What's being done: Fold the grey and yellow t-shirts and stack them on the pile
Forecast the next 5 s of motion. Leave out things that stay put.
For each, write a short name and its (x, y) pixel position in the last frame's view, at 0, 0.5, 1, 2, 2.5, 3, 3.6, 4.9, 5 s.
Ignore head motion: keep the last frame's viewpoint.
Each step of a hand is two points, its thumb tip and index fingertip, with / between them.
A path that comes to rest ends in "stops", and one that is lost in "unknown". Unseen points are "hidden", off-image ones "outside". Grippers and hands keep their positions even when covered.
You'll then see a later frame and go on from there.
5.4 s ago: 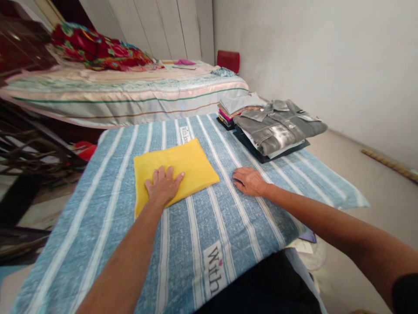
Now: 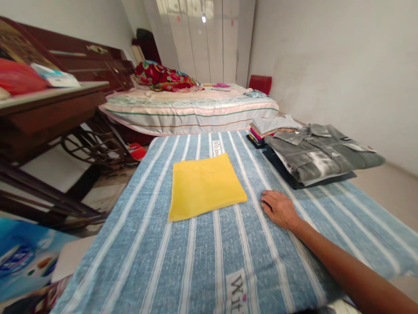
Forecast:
yellow t-shirt: (206, 185) (206, 185) (206, 185) (205, 191) (206, 191) (206, 194) (195, 170) (209, 222) (205, 220)
right hand: (265, 204)/(261, 201) (264, 205)/(261, 202) (258, 198)/(256, 199) (225, 161)/(226, 166) (223, 161)/(227, 164) (219, 162)/(221, 161) (241, 170)/(244, 164) (270, 274)/(258, 274) (273, 265)/(262, 265)

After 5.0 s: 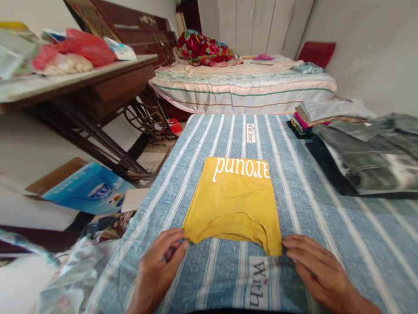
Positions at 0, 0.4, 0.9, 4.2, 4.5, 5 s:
yellow t-shirt: (235, 199) (238, 201) (238, 201) hidden (235, 191) (235, 173)
left hand: (187, 245)/(186, 237) (185, 244)/(183, 236) (176, 248)/(181, 229) unknown
right hand: (301, 261)/(288, 257) (299, 254)/(288, 248) (291, 255)/(282, 240) unknown

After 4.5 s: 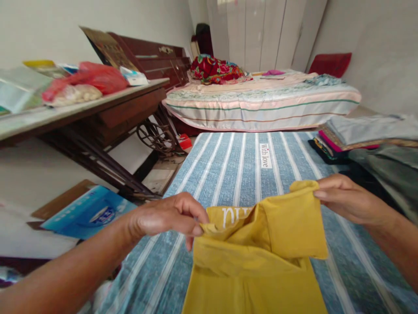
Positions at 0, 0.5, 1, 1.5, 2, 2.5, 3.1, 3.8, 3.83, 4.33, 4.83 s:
yellow t-shirt: (256, 260) (253, 220) (250, 203) (248, 208) (249, 216) (249, 205) (249, 202) (251, 210) (251, 211) (248, 207) (250, 204)
left hand: (203, 235)/(209, 240) (207, 171)/(208, 177) (222, 130)/(223, 133) (230, 158)/(229, 155) (260, 198)/(256, 186) (239, 192)/(240, 182) (227, 181)/(227, 174) (235, 183)/(232, 173) (236, 183)/(232, 173) (237, 185)/(234, 173) (250, 193)/(247, 177)
right hand: (313, 194)/(311, 205) (286, 157)/(286, 163) (274, 138)/(273, 141) (264, 156)/(263, 154) (266, 179)/(270, 180) (267, 174)/(266, 178) (271, 157)/(273, 159) (272, 158)/(277, 148) (272, 159)/(278, 149) (265, 163)/(271, 150) (269, 163)/(275, 151)

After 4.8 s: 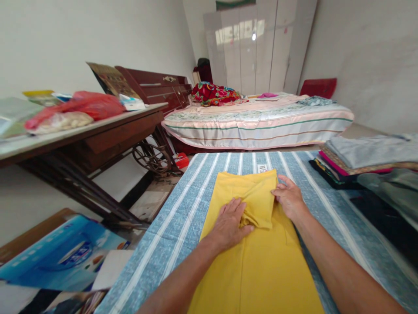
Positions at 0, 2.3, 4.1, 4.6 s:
yellow t-shirt: (252, 242) (272, 239) (260, 232) (261, 236)
left hand: (251, 230)/(247, 208) (241, 186)/(240, 194) (223, 174)/(219, 175) (221, 174)/(221, 173)
right hand: (271, 191)/(277, 176) (352, 203)/(353, 204) (277, 196)/(276, 188) (272, 199)/(272, 192)

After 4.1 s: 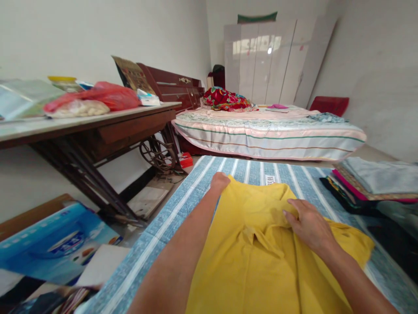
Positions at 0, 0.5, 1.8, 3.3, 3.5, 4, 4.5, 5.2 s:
yellow t-shirt: (265, 249) (266, 253) (266, 267) (275, 253) (274, 252) (274, 255) (273, 255) (270, 253)
left hand: (229, 179)/(225, 180) (227, 179)/(227, 178) (244, 238)/(244, 240) (279, 216)/(277, 214) (283, 228)/(278, 222) (264, 238)/(265, 243) (272, 227)/(270, 231) (290, 216)/(290, 211)
right hand: (287, 211)/(286, 202) (281, 213)/(281, 205) (266, 242)/(262, 247) (328, 200)/(327, 198) (296, 211)/(290, 213) (292, 220)/(282, 211) (299, 220)/(283, 208) (302, 210)/(298, 213)

